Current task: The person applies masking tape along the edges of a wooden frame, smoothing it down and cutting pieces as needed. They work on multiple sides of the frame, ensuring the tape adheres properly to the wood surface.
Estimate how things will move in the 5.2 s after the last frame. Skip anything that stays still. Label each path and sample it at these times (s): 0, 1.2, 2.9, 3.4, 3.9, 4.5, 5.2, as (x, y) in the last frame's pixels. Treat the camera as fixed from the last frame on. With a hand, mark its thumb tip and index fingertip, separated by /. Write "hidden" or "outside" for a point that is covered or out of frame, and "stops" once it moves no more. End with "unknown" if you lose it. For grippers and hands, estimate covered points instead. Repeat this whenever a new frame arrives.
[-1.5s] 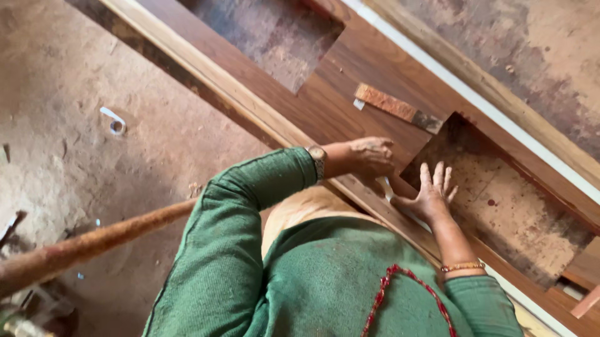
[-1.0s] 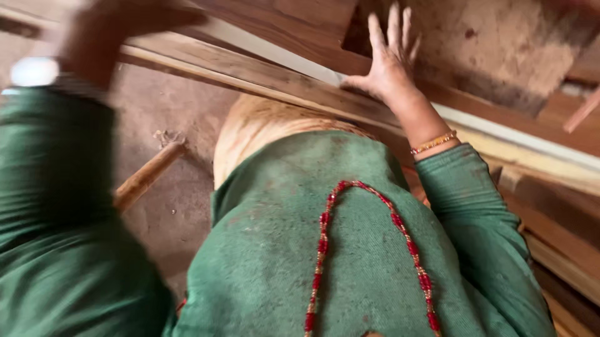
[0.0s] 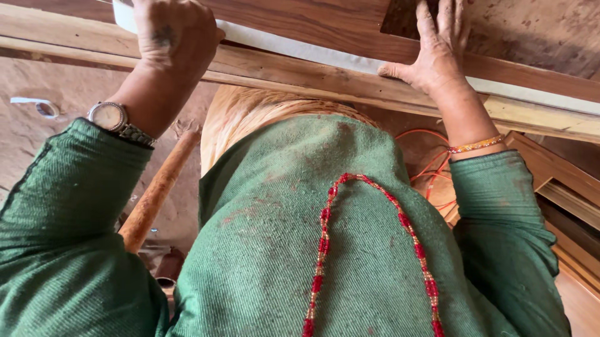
roll of masking tape: (133, 13) (140, 19) (134, 6) (134, 4) outside outside outside
left hand: (220, 35)/(187, 33) (200, 29)/(189, 37) (191, 20)/(178, 17) (190, 21)/(177, 14) (176, 28)/(154, 20) (195, 20)/outside (196, 29)/(172, 2)

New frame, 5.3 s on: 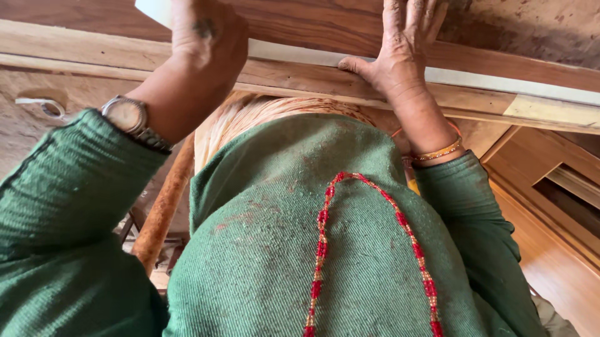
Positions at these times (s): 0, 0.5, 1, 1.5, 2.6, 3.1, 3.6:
roll of masking tape: (159, 9) (177, 15) (189, 26) (189, 6) (164, 41) (52, 22) outside
left hand: (231, 38)/(211, 13) (244, 31)/(232, 1) (244, 32)/outside (231, 40)/(223, 16) (176, 63)/(158, 37) (29, 38)/outside (15, 28)/outside
right hand: (347, 67)/outside (347, 67)/outside (324, 52)/outside (375, 67)/outside (274, 46)/outside (275, 53)/outside (285, 58)/outside

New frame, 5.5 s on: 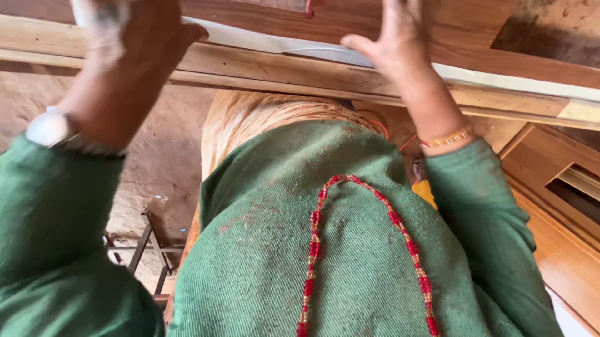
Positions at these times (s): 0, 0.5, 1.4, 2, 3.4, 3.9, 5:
roll of masking tape: (82, 11) (96, 7) (119, 1) (112, 10) (112, 13) (115, 18) (139, 16)
left hand: (185, 43)/outside (163, 54)/(112, 23) (166, 30)/(154, 21) (164, 19)/(153, 12) (153, 46)/(145, 44) (174, 41)/(162, 48) (206, 34)/(195, 35)
right hand: (347, 41)/outside (381, 69)/(437, 4) (378, 69)/(433, 6) (380, 71)/(435, 5) (391, 70)/(444, 9) (309, 51)/outside (298, 51)/outside

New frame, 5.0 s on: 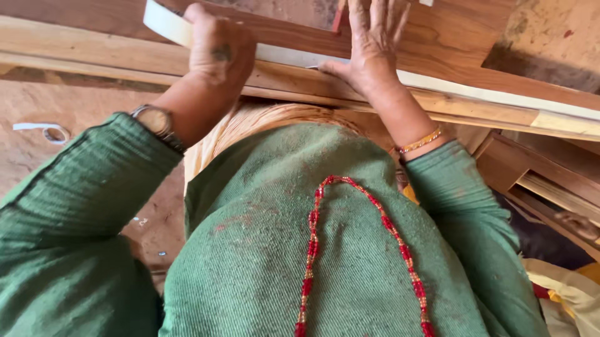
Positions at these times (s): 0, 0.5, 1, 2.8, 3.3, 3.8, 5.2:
roll of masking tape: (171, 23) (160, 24) hidden outside hidden hidden hidden
left hand: (234, 43)/(222, 45) (245, 57)/(209, 39) unknown
right hand: (319, 62)/outside (246, 48)/outside (250, 50)/outside (254, 55)/outside unknown

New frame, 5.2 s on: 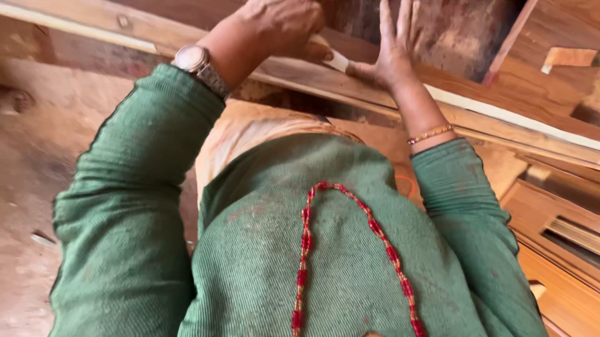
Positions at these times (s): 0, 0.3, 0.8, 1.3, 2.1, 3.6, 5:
roll of masking tape: hidden hidden hidden outside outside outside (279, 31)
left hand: (330, 41)/(307, 11) (323, 43)/(304, 19) (327, 42)/(301, 17) outside (271, 43)/(284, 44) (330, 31)/outside (275, 12)/(275, 15)
right hand: (351, 61)/outside (347, 64)/outside (353, 72)/(395, 1) (355, 73)/outside (350, 67)/outside (349, 63)/outside (342, 66)/(387, 2)

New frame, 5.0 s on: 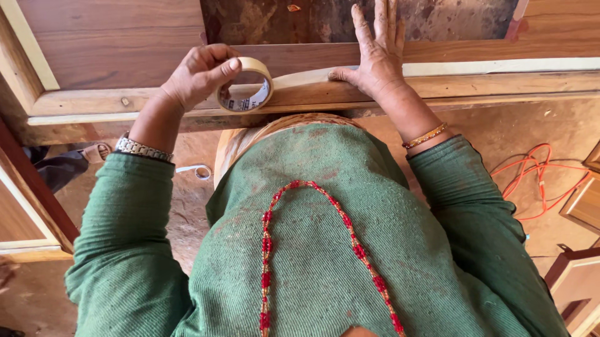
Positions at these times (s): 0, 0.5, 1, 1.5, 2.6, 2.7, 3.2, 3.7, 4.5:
roll of masking tape: (244, 85) (182, 68) (166, 62) (170, 64) (171, 66) (171, 67) (171, 66) (152, 56) (35, 66)
left hand: (241, 64)/(245, 63) (211, 95)/(226, 79) (196, 93)/(234, 81) (206, 93)/(229, 74) (213, 91)/(228, 72) (213, 89)/(223, 72) (233, 96)/(230, 82) (214, 87)/(209, 66) (85, 96)/(130, 88)
right hand: (332, 77)/(358, 4) (332, 76)/(357, 4) (332, 77)/(359, 8) (333, 78)/(359, 10) (306, 77)/(319, 3) (283, 78)/(288, 2) (255, 81)/(245, 6) (238, 70)/outside (251, 81)/(258, 3)

